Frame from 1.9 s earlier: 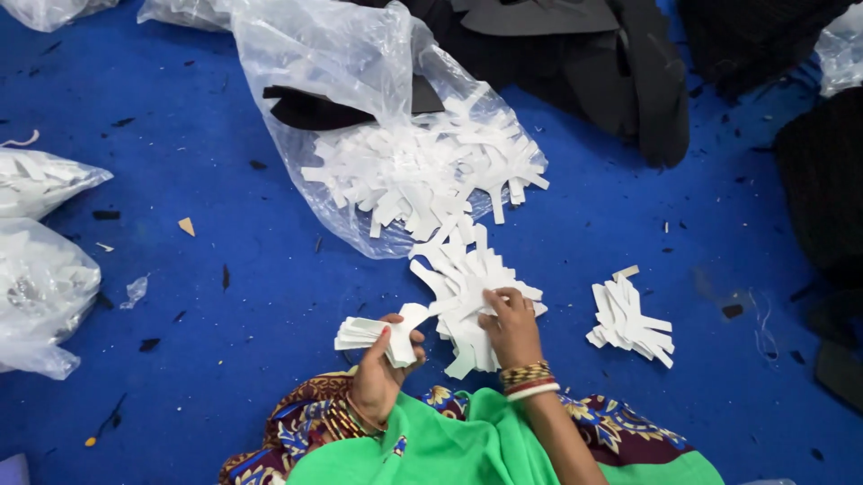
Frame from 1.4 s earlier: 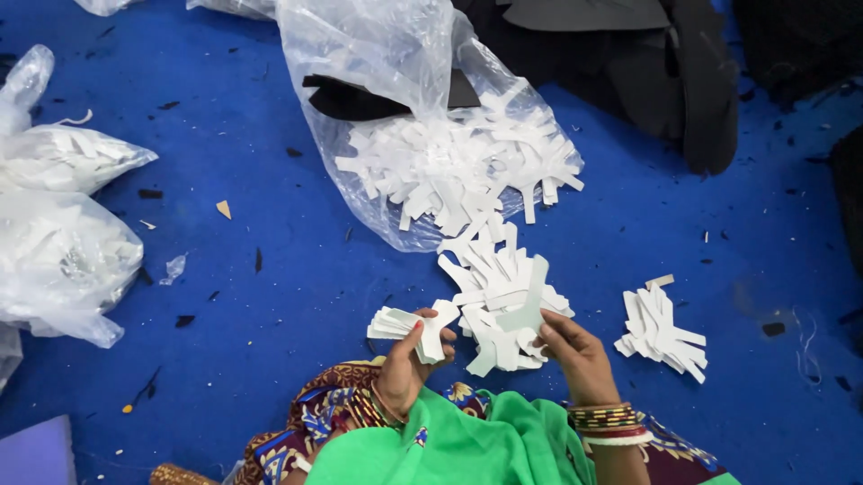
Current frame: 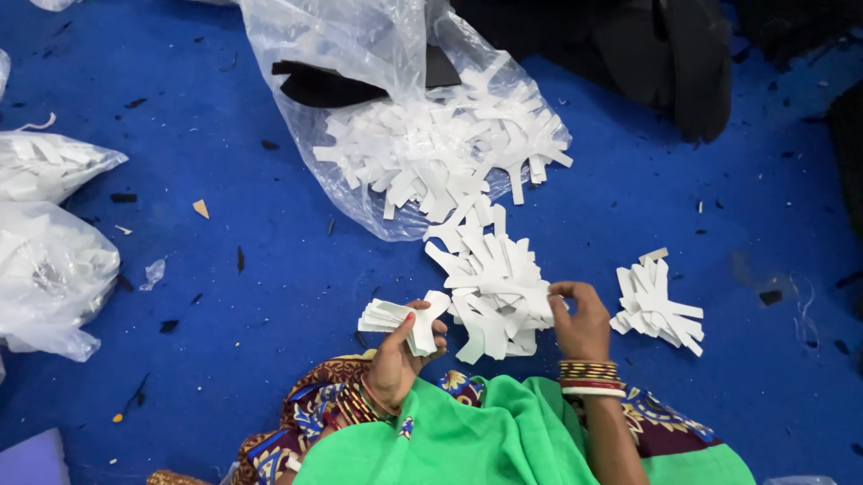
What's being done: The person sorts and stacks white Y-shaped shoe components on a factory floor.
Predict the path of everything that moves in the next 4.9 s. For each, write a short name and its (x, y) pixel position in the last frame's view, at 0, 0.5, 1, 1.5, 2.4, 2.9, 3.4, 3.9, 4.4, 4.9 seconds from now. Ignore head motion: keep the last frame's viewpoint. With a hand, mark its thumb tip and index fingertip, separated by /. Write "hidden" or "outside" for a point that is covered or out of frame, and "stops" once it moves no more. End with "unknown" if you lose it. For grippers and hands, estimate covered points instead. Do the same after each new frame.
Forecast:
stack of white Y-shaped pieces: (407, 321) (418, 331) (415, 331) (407, 329) (419, 335) (418, 326) (412, 326) stops
white Y-shaped piece: (531, 295) (529, 325) (658, 278) hidden hidden hidden hidden hidden hidden hidden
white Y-shaped piece: hidden hidden hidden (523, 283) (437, 341) (435, 328) hidden hidden hidden hidden
white Y-shaped piece: hidden hidden hidden hidden hidden hidden (524, 292) (518, 295) (525, 306) (652, 305)
left hand: (409, 315)/(427, 306) (422, 324)/(441, 316) (409, 316)/(442, 319) (394, 312)/(431, 321) (407, 320)/(448, 322) (413, 313)/(439, 313) (408, 317)/(430, 321) stops
right hand: (551, 301)/(554, 289) (543, 311)/(538, 292) (665, 282)/(656, 266) (517, 296)/(526, 271) (445, 329)/(434, 319) (478, 311)/(478, 291) (529, 306)/(538, 293) (529, 307)/(534, 296) (534, 330)/(543, 307) (671, 327)/(695, 314)

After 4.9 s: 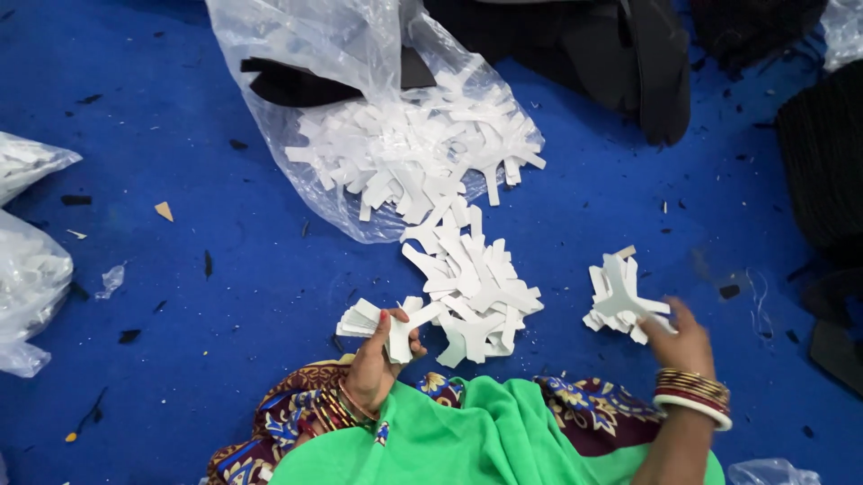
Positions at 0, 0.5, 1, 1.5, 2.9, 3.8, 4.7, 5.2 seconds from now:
stack of white Y-shaped pieces: (387, 325) (382, 324) (378, 320) (410, 334) (398, 344) (388, 332) (400, 329) (394, 327)
white Y-shaped piece: hidden (471, 275) (575, 285) (465, 324) (633, 297) hidden hidden hidden
white Y-shaped piece: hidden hidden (558, 335) (587, 374) (587, 374) (527, 348) hidden hidden
white Y-shaped piece: hidden hidden hidden hidden hidden hidden (522, 301) (541, 319)
left hand: (381, 312)/(405, 320) (379, 310)/(402, 319) (373, 307)/(397, 317) (406, 319)/(433, 319) (416, 351)/(420, 342) (401, 334)/(406, 325) (407, 329)/(415, 323) (401, 327)/(409, 320)
right hand: (639, 320)/(661, 308) (467, 292)/(487, 277) (592, 288)/(596, 275) (488, 330)/(482, 316) (639, 311)/(646, 301) (533, 344)/(530, 328) (518, 317)/(534, 297) (549, 320)/(545, 311)

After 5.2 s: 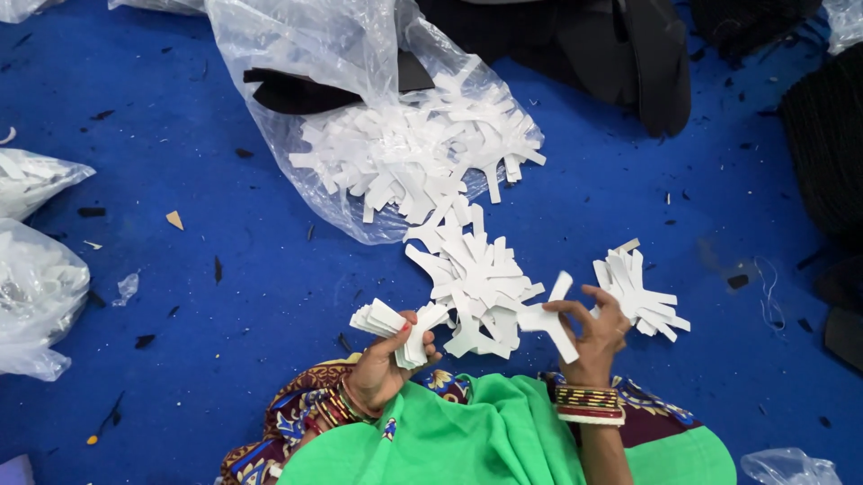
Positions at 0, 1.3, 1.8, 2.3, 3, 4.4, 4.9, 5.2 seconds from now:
white Y-shaped piece: hidden (469, 275) (459, 312) hidden hidden hidden hidden hidden
white Y-shaped piece: hidden hidden hidden (480, 306) (512, 278) (661, 308) (643, 295) hidden
right hand: (556, 318)/(551, 308) (463, 288)/(479, 266) (458, 330)/(454, 312) (486, 301)/(487, 290) (524, 294)/(523, 291) (668, 326)/(687, 316) (597, 304)/(608, 279) (506, 307)/(511, 295)

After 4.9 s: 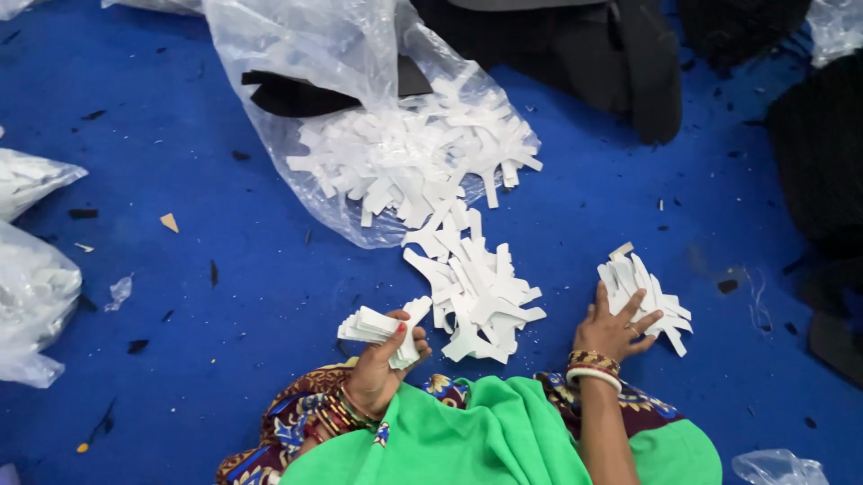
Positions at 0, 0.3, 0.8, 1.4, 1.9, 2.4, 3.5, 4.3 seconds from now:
white Y-shaped piece: hidden (492, 299) (498, 314) (432, 326) (419, 330) hidden hidden hidden
white Y-shaped piece: hidden hidden hidden hidden (500, 283) (522, 288) hidden hidden
left hand: (400, 329)/(405, 317) (403, 327)/(410, 317) (405, 326)/(412, 316) (416, 334)/(425, 314) (392, 321)/(412, 318) stops
right hand: (589, 305)/(600, 281) (501, 308)/(505, 296) (506, 311)/(512, 299) (423, 341)/(422, 336) (499, 290)/(514, 277) (535, 294)/(535, 292) (503, 306)/(501, 299) (500, 306)/(508, 291)

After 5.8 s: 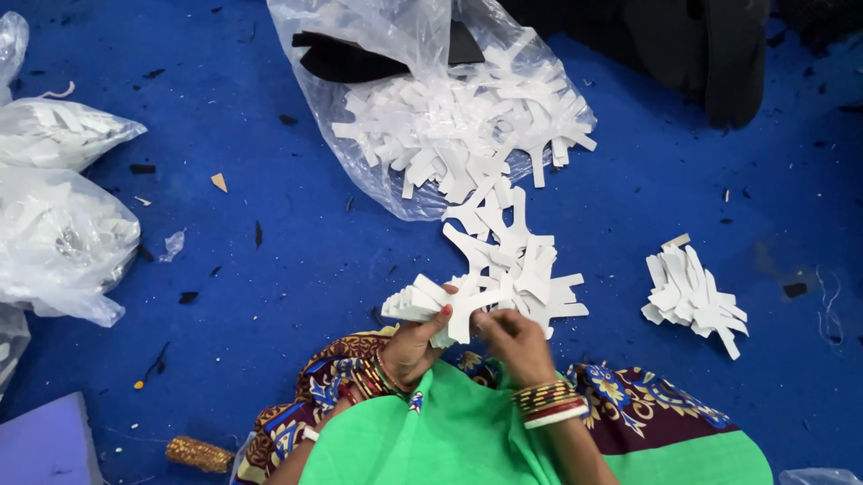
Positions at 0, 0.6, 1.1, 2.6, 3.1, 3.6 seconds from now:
white Y-shaped piece: hidden hidden hidden (511, 277) (548, 293) (599, 282)
right hand: (481, 319)/(479, 322) (527, 321)/(529, 314) (545, 309)/(546, 343) (521, 288)/(542, 295) (536, 295)/(530, 288) (597, 276)/(592, 269)

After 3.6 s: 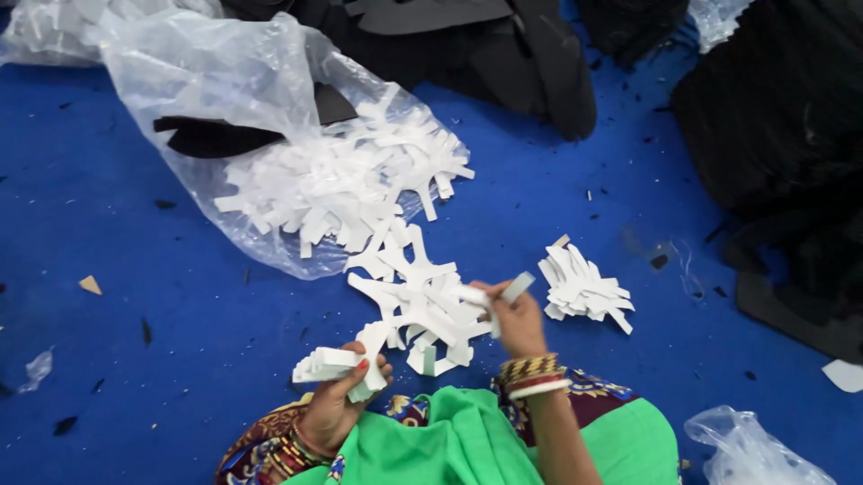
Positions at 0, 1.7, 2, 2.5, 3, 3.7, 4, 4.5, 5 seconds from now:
stack of white Y-shaped pieces: (347, 366) (345, 346) (349, 357) (355, 362) (353, 366) (349, 360) stops
white Y-shaped piece: (494, 300) (576, 273) hidden hidden hidden hidden hidden hidden hidden
white Y-shaped piece: hidden hidden (464, 310) (427, 302) (409, 364) (404, 361) (540, 290) (571, 295) hidden
white Y-shaped piece: hidden hidden hidden hidden hidden hidden hidden (453, 320) (494, 312)
left hand: (364, 364)/(363, 350) (374, 357)/(374, 341) (369, 356)/(367, 339) (373, 362)/(371, 348) (377, 365)/(377, 345) (351, 347)/(371, 343) stops
right hand: (491, 295)/(485, 290) (540, 281)/(567, 260) (481, 323)/(485, 304) (439, 323)/(437, 305) (424, 354)/(418, 356) (438, 341)/(434, 339) (571, 291)/(573, 287) (449, 347)/(461, 322) (506, 316)/(506, 306)

